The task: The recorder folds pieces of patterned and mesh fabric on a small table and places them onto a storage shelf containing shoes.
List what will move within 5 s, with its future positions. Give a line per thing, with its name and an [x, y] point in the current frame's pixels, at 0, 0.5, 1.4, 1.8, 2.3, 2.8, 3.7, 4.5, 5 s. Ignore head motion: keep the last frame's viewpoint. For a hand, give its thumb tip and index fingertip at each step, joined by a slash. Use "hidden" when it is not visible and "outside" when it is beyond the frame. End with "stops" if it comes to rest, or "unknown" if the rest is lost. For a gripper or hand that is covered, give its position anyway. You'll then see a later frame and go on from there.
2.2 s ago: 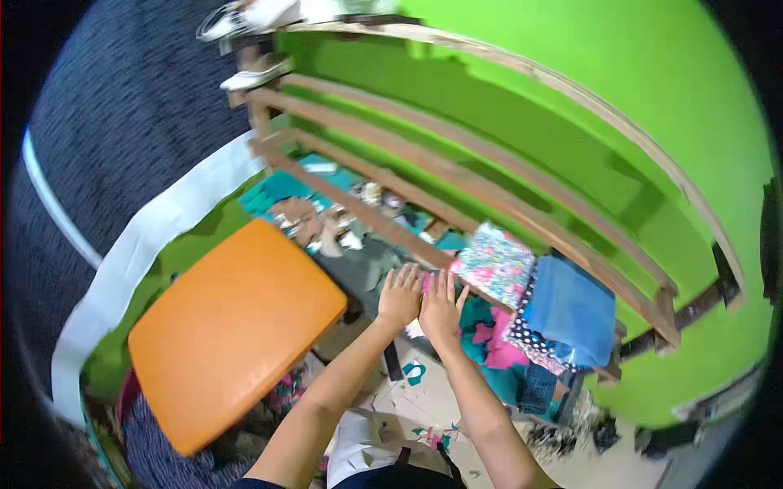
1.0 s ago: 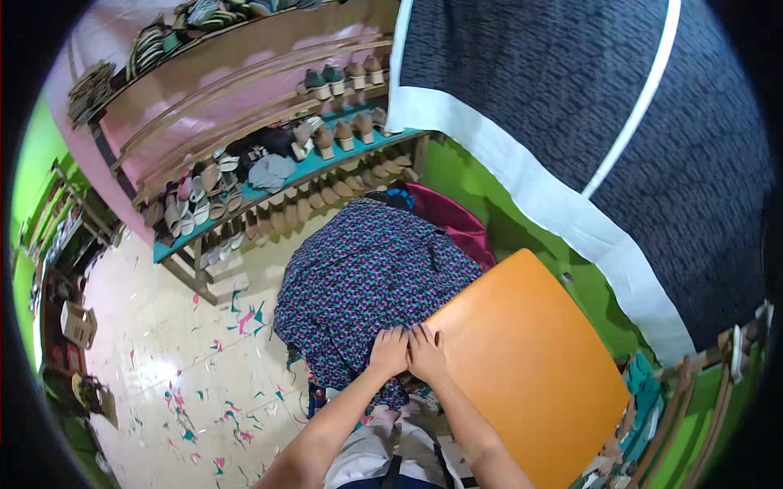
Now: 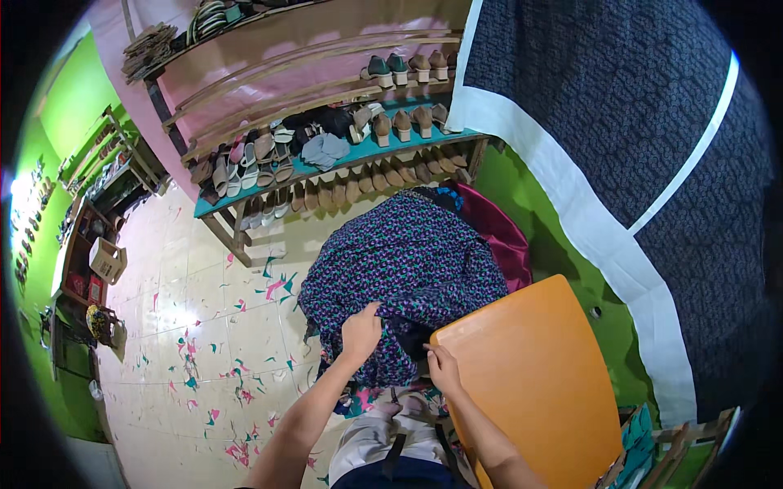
purple and teal floral fabric: [398, 279] [400, 291] [422, 300] [419, 297] [458, 347] [501, 385] [530, 414] [526, 414] [509, 434]
left hand: [375, 317]/[378, 304] [428, 381]/[433, 365] [410, 353]/[410, 351] [451, 352]/[454, 349] [520, 425]/[541, 414] [498, 425]/[515, 408] [539, 423]/[535, 415] [508, 359]/[496, 351] [445, 412]/[440, 408]
right hand: [430, 354]/[425, 351] [428, 324]/[424, 322] [513, 365]/[510, 355] [492, 358]/[478, 355] [580, 404]/[581, 401] [609, 461]/[607, 460] [623, 431]/[631, 437] [555, 481]/[553, 474] outside

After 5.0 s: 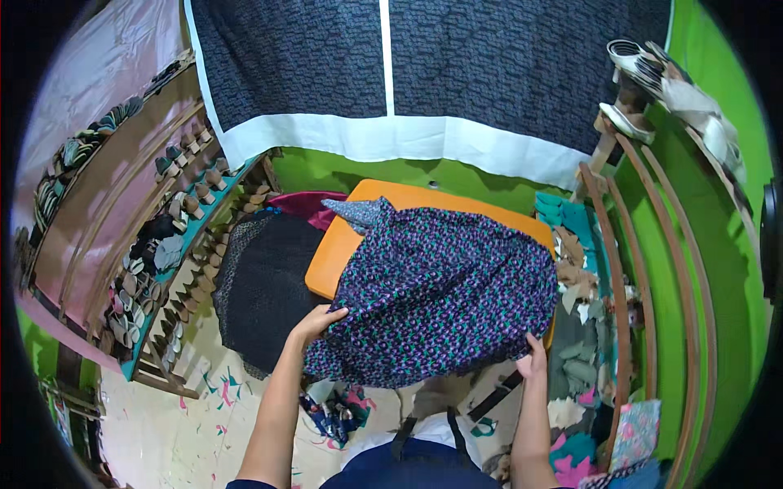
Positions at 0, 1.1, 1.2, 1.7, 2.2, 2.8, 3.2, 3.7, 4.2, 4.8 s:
purple and teal floral fabric: [434, 293] [455, 403] [446, 397] [450, 414] [414, 404] [399, 405] [414, 398] [397, 410] [366, 426] [375, 413]
left hand: [347, 310]/[350, 315] [437, 472]/[441, 446] [462, 470]/[455, 453] [440, 457]/[437, 443] [399, 446]/[398, 440] [377, 444]/[380, 431] [348, 425]/[353, 418] [300, 409]/[309, 404] [250, 367]/[266, 367] [231, 385]/[267, 390]
right hand: [524, 337]/[524, 321] [501, 450]/[503, 444] [482, 460]/[483, 452] [504, 470]/[494, 462] [512, 449]/[501, 446] [459, 439]/[456, 437] [519, 409]/[515, 398] [509, 431]/[504, 421] [604, 420]/[572, 383] [554, 424]/[538, 414]

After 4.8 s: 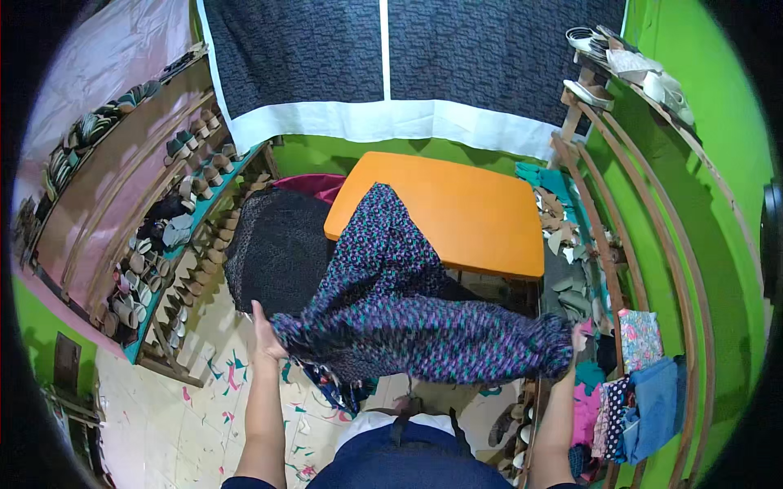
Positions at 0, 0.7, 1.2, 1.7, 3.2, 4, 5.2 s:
purple and teal floral fabric: [404, 312] [424, 366] [395, 325] [401, 315] [423, 356] [417, 279] [450, 160]
left hand: [264, 300]/[300, 303] [287, 297]/[304, 290] [258, 280]/[276, 272] [242, 279]/[258, 273] [359, 294]/[343, 294] [240, 216]/[243, 211] [349, 103]/[347, 111]
right hand: [562, 321]/[544, 319] [585, 316]/[562, 312] [547, 300]/[524, 304] [550, 309]/[561, 304] [522, 322]/[539, 315] [620, 249]/[617, 245] [554, 136]/[556, 141]

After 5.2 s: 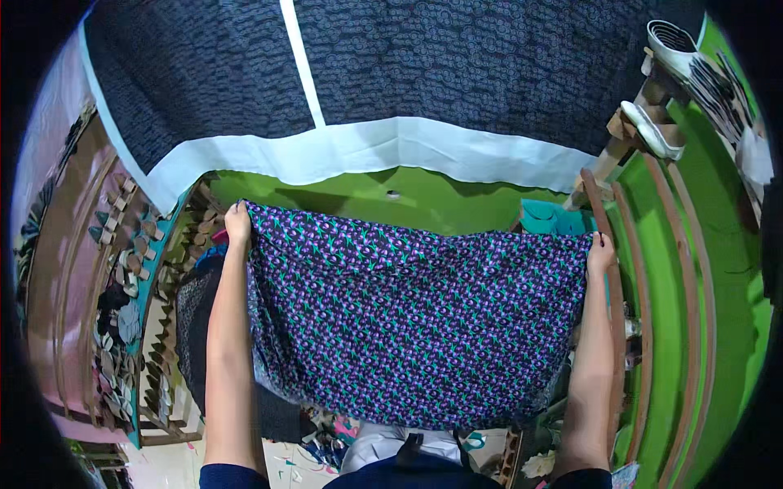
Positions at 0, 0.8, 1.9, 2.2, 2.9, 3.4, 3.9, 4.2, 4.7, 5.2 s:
purple and teal floral fabric: [414, 320] [399, 291] [408, 301] [408, 319] [404, 326] [420, 270] [405, 354] [413, 380] [389, 419] [394, 407]
left hand: [244, 197]/[247, 207] [293, 202]/[282, 189] [408, 230]/[408, 222] [387, 240]/[391, 235] [312, 239]/[311, 241] [311, 165]/[311, 153] [262, 293]/[262, 286] [271, 348]/[271, 334] [253, 416]/[256, 405] [308, 421]/[305, 411]
right hand: [598, 230]/[598, 234] [544, 236]/[551, 238] [444, 226]/[441, 219] [478, 249]/[477, 247] [530, 260]/[530, 262] [563, 205]/[565, 190] [582, 308]/[581, 296] [572, 348]/[574, 334] [562, 434]/[565, 421] [510, 429]/[514, 420]

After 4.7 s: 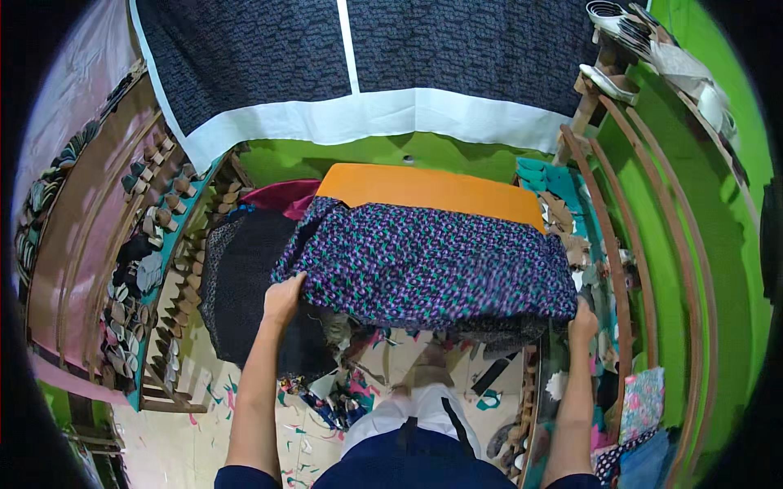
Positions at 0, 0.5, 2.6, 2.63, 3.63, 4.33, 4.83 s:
purple and teal floral fabric: [428, 269] [427, 280] [454, 237] [453, 238] [391, 244] [349, 232] [371, 241]
left hand: [294, 287]/[300, 274] [345, 303]/[343, 294] [477, 200]/[474, 200] [480, 200]/[476, 200] [312, 198]/[301, 197] [253, 193]/[243, 192] [322, 196]/[320, 197]
right hand: [582, 312]/[581, 294] [533, 313]/[535, 304] [504, 191]/[505, 192] [498, 192]/[499, 194] [347, 200]/[351, 199] [350, 191]/[355, 194] [359, 202]/[367, 200]

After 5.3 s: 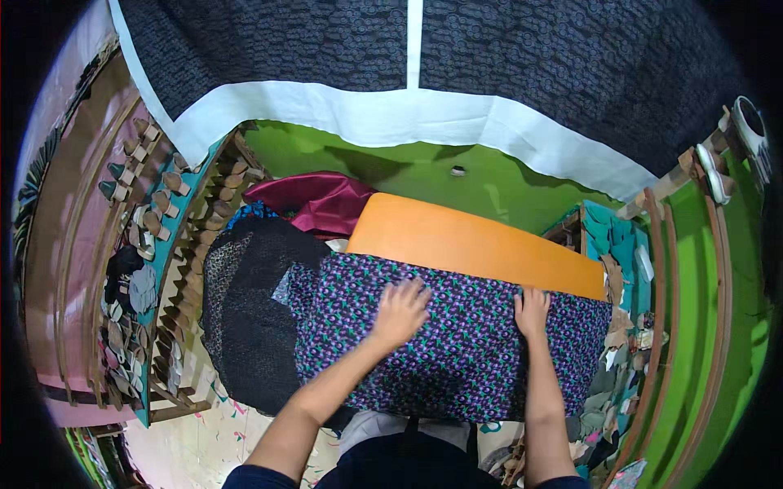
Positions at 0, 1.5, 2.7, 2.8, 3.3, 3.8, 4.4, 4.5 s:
purple and teal floral fabric: [447, 340] [487, 347] [504, 304] [497, 307] [493, 316] [510, 329] [487, 342] [493, 342]
left hand: [426, 313]/[426, 289] [416, 301]/[423, 273] [440, 240]/[447, 225] [417, 242]/[421, 227] [429, 262]/[433, 249] [446, 271]/[455, 246] [450, 373]/[445, 364] [482, 373]/[475, 364]
right hand: [521, 295]/[526, 283] [571, 315]/[575, 292] [599, 273]/[599, 263] [603, 278]/[601, 271] [571, 290]/[575, 267] [581, 294]/[581, 273] [520, 385]/[515, 368] [534, 375]/[533, 360]

